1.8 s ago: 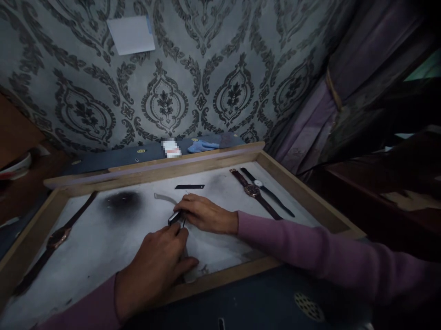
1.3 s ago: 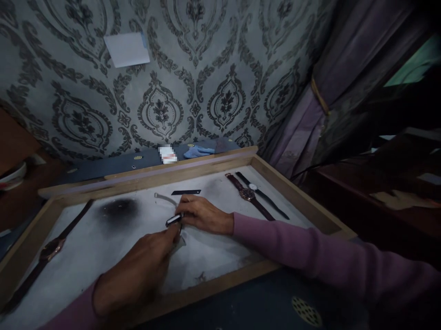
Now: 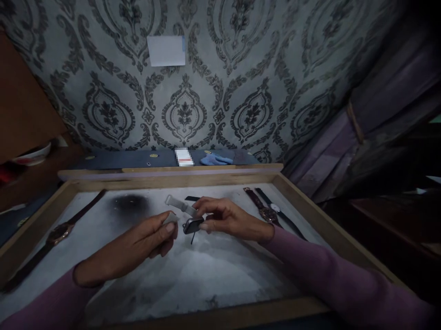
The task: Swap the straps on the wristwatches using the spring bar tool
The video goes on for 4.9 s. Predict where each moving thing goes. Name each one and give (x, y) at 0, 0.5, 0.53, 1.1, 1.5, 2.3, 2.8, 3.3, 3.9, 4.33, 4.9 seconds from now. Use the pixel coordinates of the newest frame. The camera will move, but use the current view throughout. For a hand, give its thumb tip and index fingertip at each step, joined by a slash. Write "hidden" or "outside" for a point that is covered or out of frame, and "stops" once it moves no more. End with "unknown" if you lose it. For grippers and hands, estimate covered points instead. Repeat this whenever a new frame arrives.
black smartwatch with grey perforated strap: (193, 225) (196, 235) (197, 236) (197, 244) (197, 247) (188, 247) (189, 246) (190, 240) (194, 240) (198, 241) (204, 241)
grey buckle strap half: (181, 205) (178, 220) (178, 221) (173, 234) (174, 234) hidden hidden hidden hidden hidden (180, 230)
left hand: (177, 222)/(169, 247) (182, 235)/(179, 264) (183, 236)/(180, 265) (190, 250)/(186, 281) (189, 252)/(189, 277) (188, 249)/(171, 271) (190, 247)/(181, 268) (189, 242)/(186, 265) (194, 248)/(189, 275) (196, 243)/(191, 270) (204, 248)/(194, 274)
right hand: (199, 228)/(198, 225) (204, 230)/(200, 233) (204, 230)/(200, 234) (200, 232)/(199, 240) (196, 238)/(201, 246) (184, 236)/(197, 250) (184, 236)/(196, 248) (187, 225)/(192, 241) (189, 214)/(192, 244) (193, 212)/(193, 245) (195, 211)/(199, 235)

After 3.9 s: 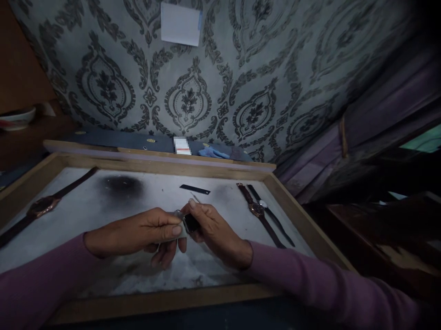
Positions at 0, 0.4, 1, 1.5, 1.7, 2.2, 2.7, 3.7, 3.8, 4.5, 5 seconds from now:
black smartwatch with grey perforated strap: (191, 223) (194, 224) (200, 224) (189, 219) (188, 218) (193, 222) (191, 226) (188, 220) stops
grey buckle strap half: hidden hidden (177, 212) (185, 188) (193, 192) (191, 196) (189, 196) (189, 186) (189, 186) (187, 187) (186, 187)
left hand: (191, 229)/(182, 254) (193, 225)/(185, 250) (200, 231)/(187, 254) (155, 227)/(177, 218) (153, 235)/(174, 223) (201, 251)/(185, 266) (196, 247)/(186, 256) (189, 260)/(191, 220) (187, 259)/(191, 219) (188, 265)/(195, 209) (186, 271)/(191, 211)
right hand: (188, 197)/(186, 226) (192, 196)/(188, 227) (196, 195)/(195, 219) (189, 206)/(190, 194) (191, 200)/(192, 202) (190, 201)/(189, 204) (188, 205)/(189, 210) (186, 194)/(188, 202) (188, 194)/(189, 199) (190, 248)/(186, 238) (189, 249)/(190, 243)

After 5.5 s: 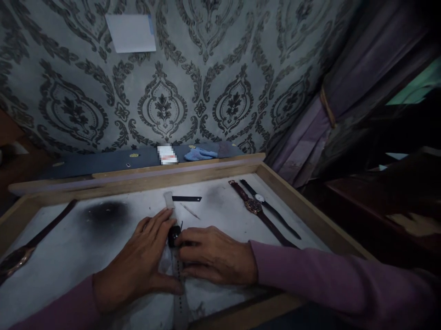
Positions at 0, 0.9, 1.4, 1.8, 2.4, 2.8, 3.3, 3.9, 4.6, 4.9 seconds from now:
thin metal spring bar tool: (191, 212) (187, 223) (184, 233) (177, 269) (180, 269) (184, 271) (183, 221) (180, 213) (180, 212) (178, 216)
left hand: (180, 293)/(179, 220) (182, 287)/(178, 218) (187, 290)/(179, 215) (189, 294)/(178, 216) (177, 254)/(178, 219) (184, 261)/(178, 218) (185, 263)/(180, 218) (181, 267)/(179, 228) stops
right hand: (180, 276)/(183, 268) (192, 210)/(192, 211) (175, 226)/(184, 234) (179, 272)/(173, 281) (183, 286)/(175, 297) (188, 286)/(185, 300) (180, 212)/(183, 221) (181, 211)/(181, 218) (179, 210)/(180, 220) (177, 217)/(179, 225)

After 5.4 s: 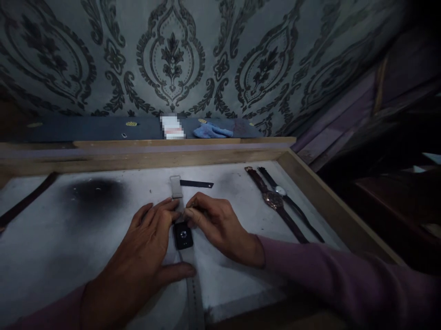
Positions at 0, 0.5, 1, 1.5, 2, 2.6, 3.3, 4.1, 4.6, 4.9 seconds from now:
black smartwatch with grey perforated strap: (183, 236) (183, 235) (183, 235) (183, 235) (182, 240) (184, 238) (183, 239) (184, 242) (192, 242) (193, 238)
grey buckle strap half: (176, 192) (175, 192) (175, 192) (177, 195) (176, 202) (184, 205) (183, 211) (173, 190) stops
left hand: (186, 262)/(186, 220) (187, 261)/(187, 221) (188, 262)/(185, 222) (187, 261)/(186, 223) (191, 263)/(183, 226) (184, 255)/(183, 224) (184, 210)/(170, 222) (172, 237)/(179, 242) (180, 298)/(199, 239) (190, 261)/(200, 260)
right hand: (185, 209)/(189, 219) (184, 207)/(187, 217) (182, 214)/(184, 223) (180, 215)/(185, 226) (191, 279)/(189, 284) (203, 281)/(196, 287) (205, 286)/(194, 289) unknown

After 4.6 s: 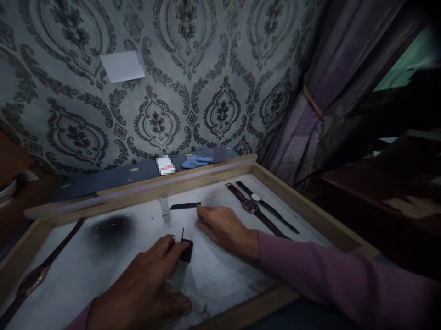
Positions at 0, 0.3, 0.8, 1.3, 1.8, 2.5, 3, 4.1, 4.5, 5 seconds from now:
black smartwatch with grey perforated strap: (185, 250) (185, 245) (186, 266) (183, 272) stops
thin metal spring bar tool: hidden hidden (196, 227) (196, 227) (196, 227) (196, 227) hidden (186, 236) (183, 242) (181, 242)
left hand: (180, 296)/(191, 247) (181, 259)/(191, 261) (174, 240)/(171, 234) (172, 233)/(167, 243) (164, 244)/(160, 253) (182, 269)/(181, 252) (183, 272)/(180, 252) (184, 273)/(180, 254) stops
right hand: (199, 224)/(202, 223) (195, 237)/(187, 230) (188, 272)/(181, 258) (186, 282)/(178, 269) (186, 282)/(178, 264) (187, 281)/(181, 258) (195, 244)/(190, 236) (180, 235)/(188, 237) (179, 237)/(185, 241) (178, 241)/(182, 245)

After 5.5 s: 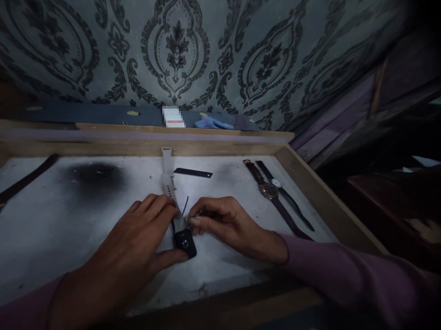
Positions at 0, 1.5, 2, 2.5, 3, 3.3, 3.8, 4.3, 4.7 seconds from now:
thin metal spring bar tool: (192, 220) (193, 217) (192, 220) (190, 220) (187, 226) stops
right hand: (188, 221)/(189, 226) (190, 222)/(191, 226) (187, 223)/(189, 228) (185, 225)/(187, 231) (183, 229)/(185, 233) stops

